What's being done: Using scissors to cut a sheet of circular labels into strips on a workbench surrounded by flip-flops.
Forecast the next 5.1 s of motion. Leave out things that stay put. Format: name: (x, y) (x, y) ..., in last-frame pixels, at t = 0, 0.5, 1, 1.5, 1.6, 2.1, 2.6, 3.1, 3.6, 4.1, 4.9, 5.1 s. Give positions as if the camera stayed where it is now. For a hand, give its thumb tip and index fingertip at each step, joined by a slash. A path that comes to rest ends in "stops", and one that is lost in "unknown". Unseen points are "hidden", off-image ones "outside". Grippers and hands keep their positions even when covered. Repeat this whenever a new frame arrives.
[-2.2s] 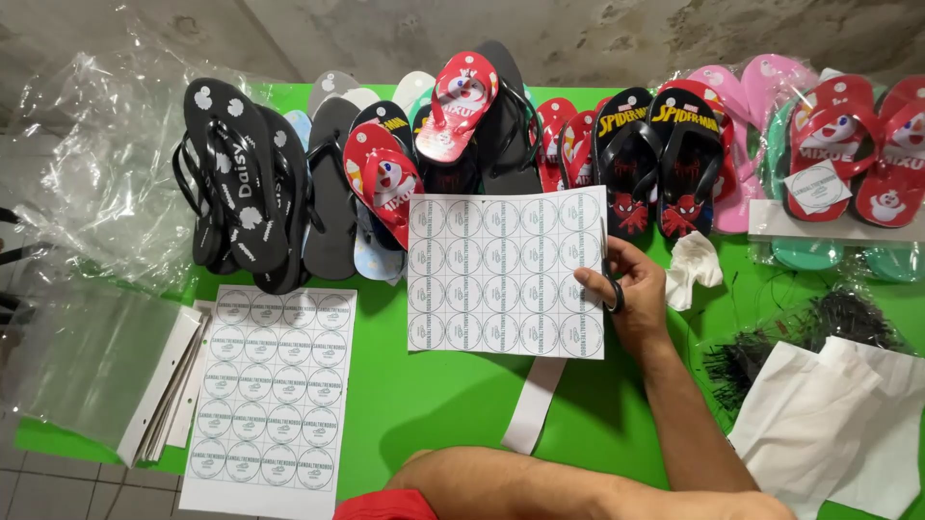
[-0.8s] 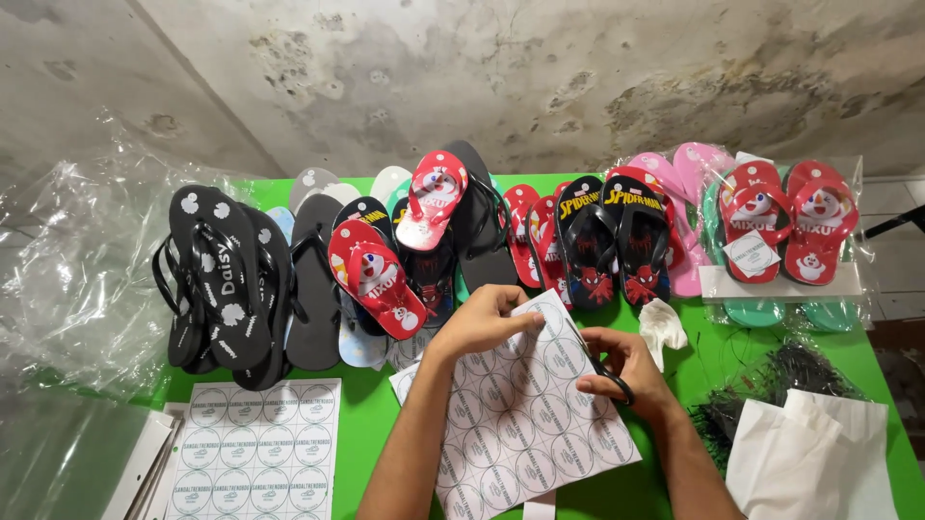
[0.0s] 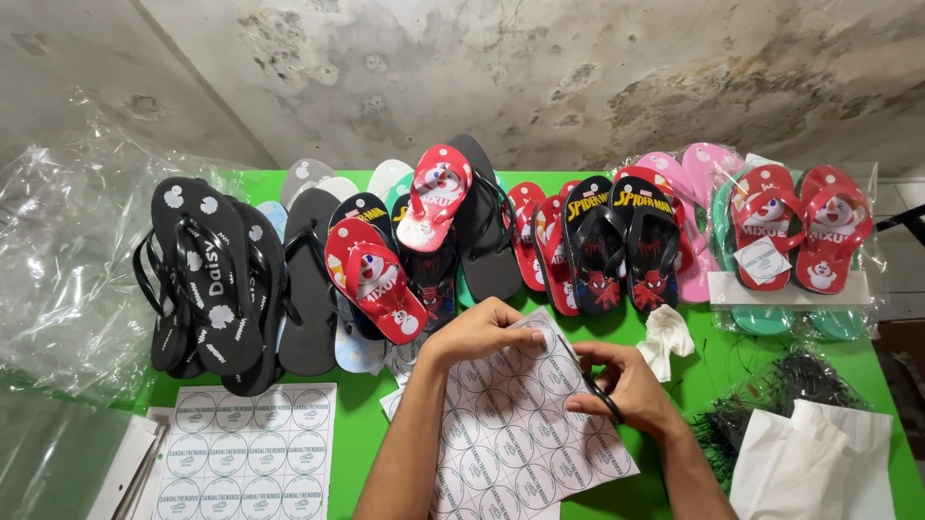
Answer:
right hand: (567, 407)/(561, 353) (563, 410)/(562, 370) (559, 406)/(566, 377) (561, 402)/(566, 375) (561, 402)/(566, 374) (560, 399)/(559, 367) (561, 399)/(557, 364) (561, 399)/(561, 369) (560, 398)/(560, 367) (560, 398)/(558, 363) (560, 399)/(560, 373) (559, 398)/(562, 376)

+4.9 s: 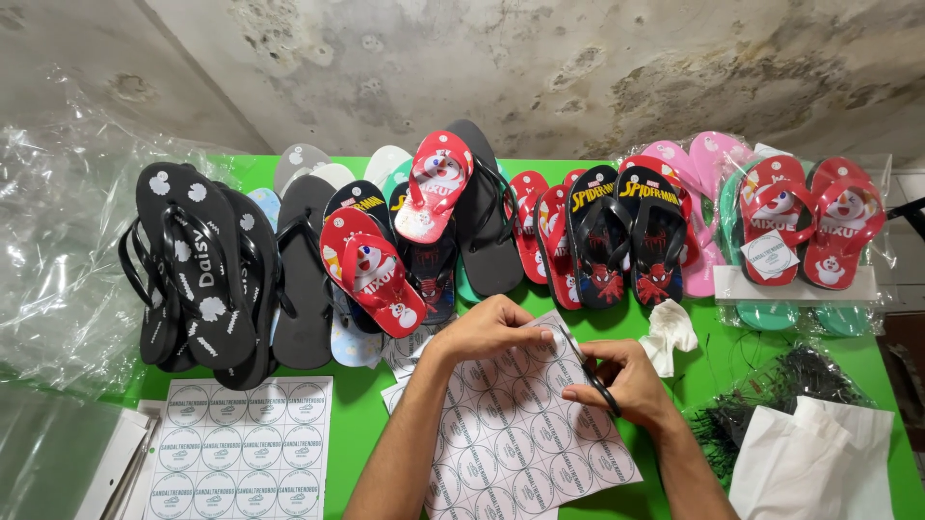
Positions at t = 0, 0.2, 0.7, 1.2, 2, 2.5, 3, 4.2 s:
right hand: (562, 395)/(562, 368) (561, 394)/(564, 371) (559, 390)/(559, 364) (560, 394)/(564, 355) stops

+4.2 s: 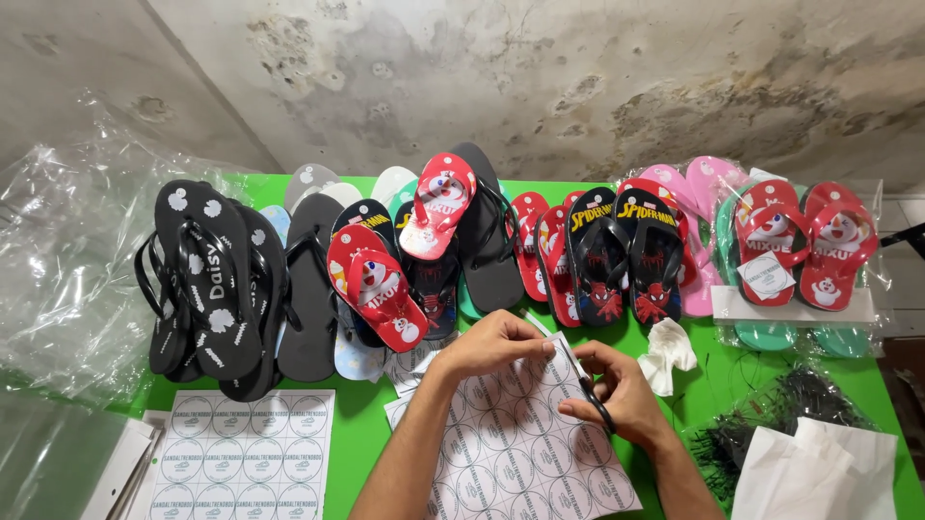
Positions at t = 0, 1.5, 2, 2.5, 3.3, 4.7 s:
black-handled scissors: (590, 393) (587, 390) (587, 390) (587, 389) (589, 391) (614, 384)
left hand: (557, 346)/(535, 366) (555, 346)/(544, 365) (557, 347)/(545, 366) (558, 348)/(546, 368) (561, 352)/(552, 370) (557, 360)/(557, 370)
right hand: (557, 405)/(563, 364) (558, 406)/(562, 362) (557, 407)/(562, 362) (557, 406)/(562, 362) (558, 408)/(565, 363) (594, 409)/(599, 340)

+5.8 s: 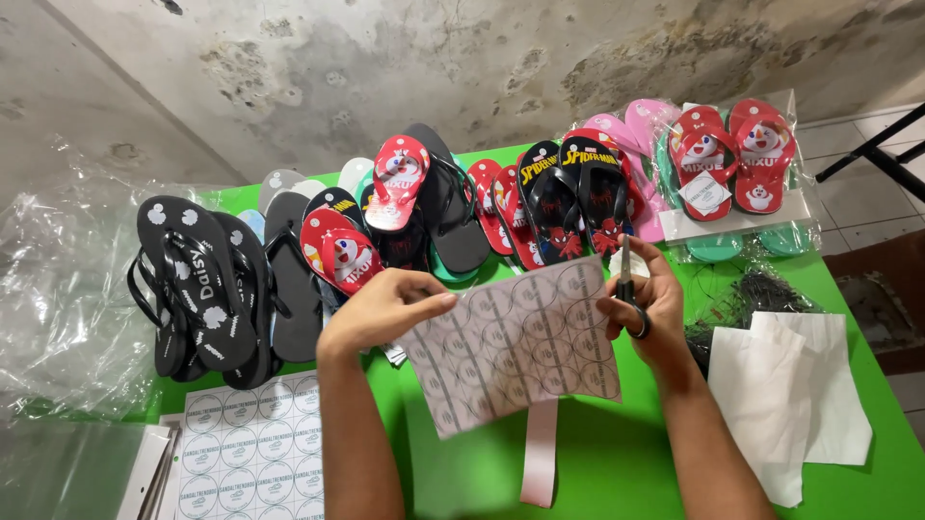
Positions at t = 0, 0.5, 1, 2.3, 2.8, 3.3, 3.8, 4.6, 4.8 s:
white sheet of circular labels: (513, 344) (546, 243) (525, 232) (549, 200) (517, 204) (483, 202) (470, 209) (459, 216) (460, 217)
black-handled scissors: (626, 289) (653, 280) (623, 286) (611, 287) (591, 293) (577, 297) (561, 313) stops
left hand: (450, 302)/(453, 305) (451, 307)/(451, 277) (426, 231)/(435, 229) (424, 269)/(497, 212) (561, 272)/(552, 280) (545, 266)/(539, 290) (550, 268)/(546, 286) (544, 272)/(542, 282) (546, 277)/(524, 308)
right hand: (597, 304)/(627, 238) (636, 260)/(655, 242) (599, 271)/(621, 251) (586, 277)/(617, 254) (562, 286)/(592, 255) (547, 302)/(574, 262) (537, 319)/(554, 279) (535, 325)/(549, 316) (536, 324)/(549, 315)

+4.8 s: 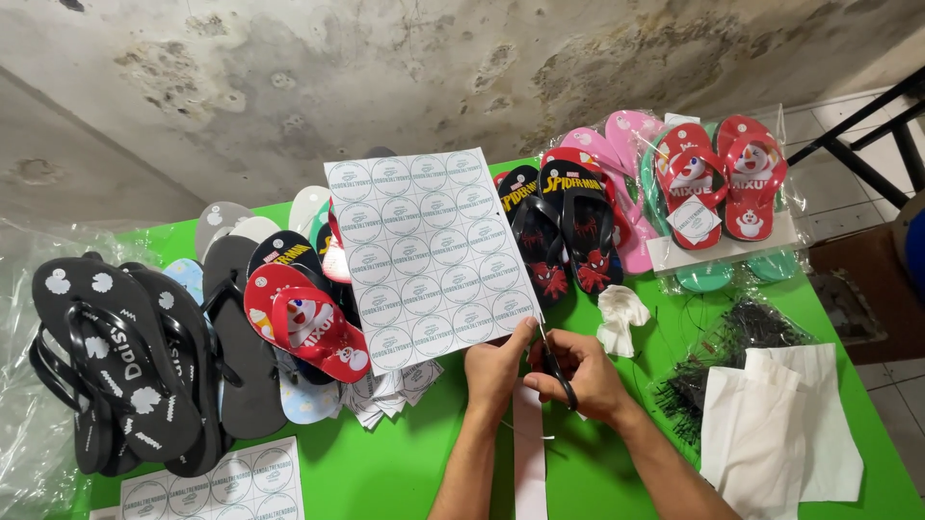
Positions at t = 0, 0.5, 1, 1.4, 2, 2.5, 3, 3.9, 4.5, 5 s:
left hand: (532, 322)/(509, 360) (532, 332)/(525, 346) (533, 332)/(526, 348) (533, 331)/(524, 347) (539, 317)/(528, 332) stops
right hand: (525, 381)/(538, 368) (524, 381)/(529, 364) (524, 379)/(531, 365) (524, 379)/(530, 366) (528, 379)/(537, 321) stops

